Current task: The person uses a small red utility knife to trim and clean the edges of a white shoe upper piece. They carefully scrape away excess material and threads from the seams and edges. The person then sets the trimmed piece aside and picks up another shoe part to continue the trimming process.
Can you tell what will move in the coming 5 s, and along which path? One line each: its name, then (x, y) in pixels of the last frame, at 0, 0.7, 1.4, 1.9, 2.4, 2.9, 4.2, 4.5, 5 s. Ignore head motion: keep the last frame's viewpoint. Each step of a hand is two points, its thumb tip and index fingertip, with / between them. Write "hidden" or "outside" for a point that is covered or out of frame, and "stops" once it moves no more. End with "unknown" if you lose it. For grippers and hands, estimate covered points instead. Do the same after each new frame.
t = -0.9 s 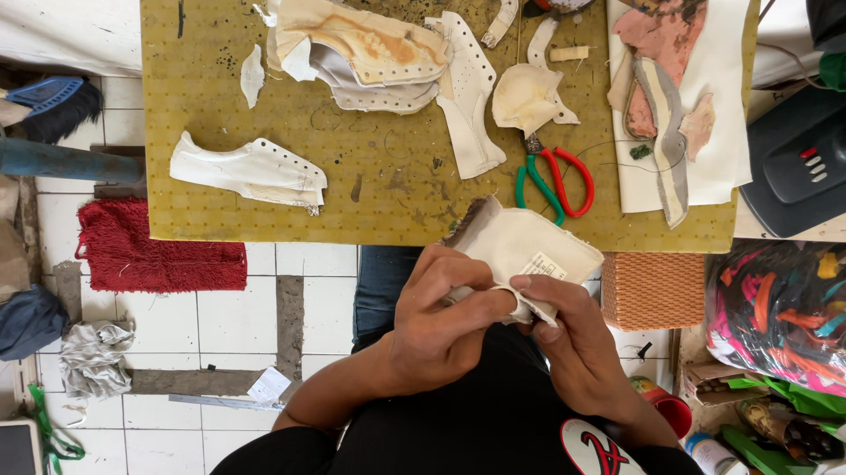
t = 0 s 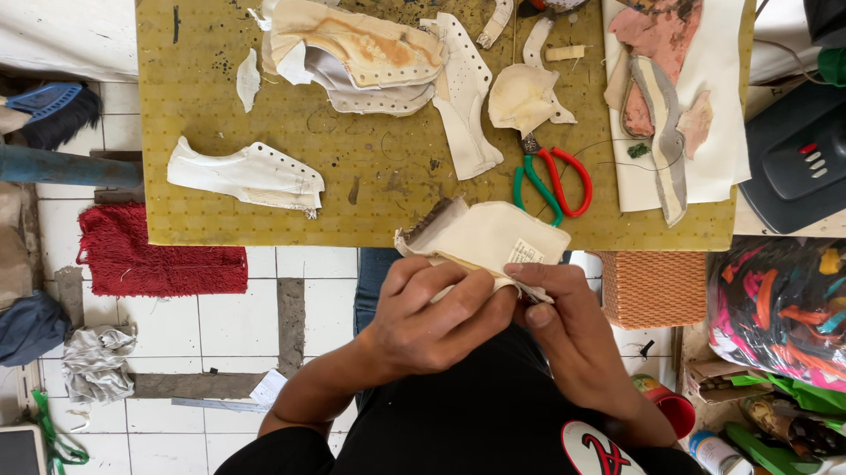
red utility knife: hidden hidden (524, 318) (568, 276) (644, 206) outside outside outside outside
cream shoe tongue with label: (492, 240) (504, 238) (496, 243) (521, 226) (596, 170) outside (606, 47) (593, 48) (591, 44)
small cream shoe panel: (478, 282) (485, 293) (475, 303) (492, 303) (438, 270) (419, 177) (371, 76) (378, 16) (438, 1)
rounded cream shoe cap piece: (522, 99) (522, 99) (522, 99) (522, 99) (522, 99) (522, 99) (430, 27) outside outside
left hand: (507, 290)/(508, 290) (488, 293)/(501, 295) (484, 299)/(494, 310) (467, 306)/(476, 316) (441, 236)/(437, 257) (425, 125)/(433, 159) (393, 7)/outside outside (425, 1)/outside
right hand: (541, 312)/(519, 268) (546, 320)/(509, 279) (540, 314)/(500, 295) (597, 260)/(538, 235) (673, 180)/(605, 169) outside (639, 14)/outside (615, 29)/(642, 10) (615, 22)/(644, 2)

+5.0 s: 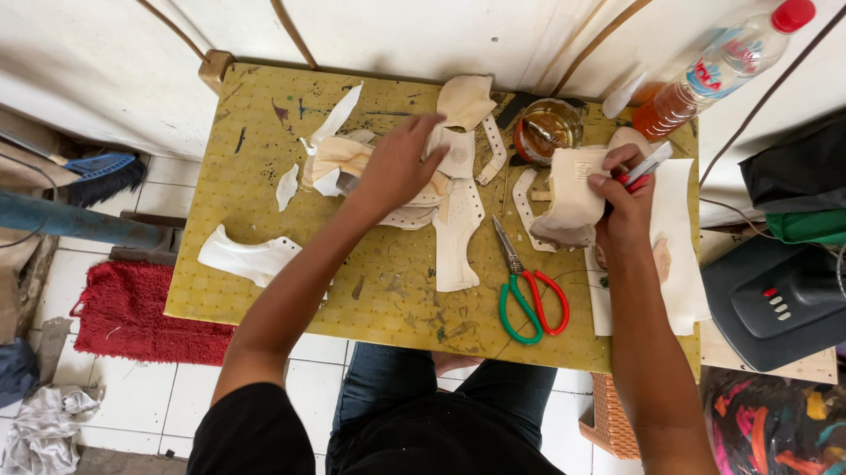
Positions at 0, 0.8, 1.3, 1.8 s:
red utility knife: (638, 173) (621, 172) (623, 173) (599, 189)
cream shoe tongue with label: (574, 195) (559, 198) (555, 198) (532, 182)
stained shoe upper with eyelets: (364, 172) (328, 127) (365, 132) (371, 135)
left hand: (446, 147)/(444, 120) (277, 24)/(290, 27) (294, 66)/(330, 45) (358, 116)/(369, 90)
right hand: (592, 183)/(614, 172) (577, 181)/(594, 171) (579, 177)/(593, 172) (568, 175)/(562, 179)

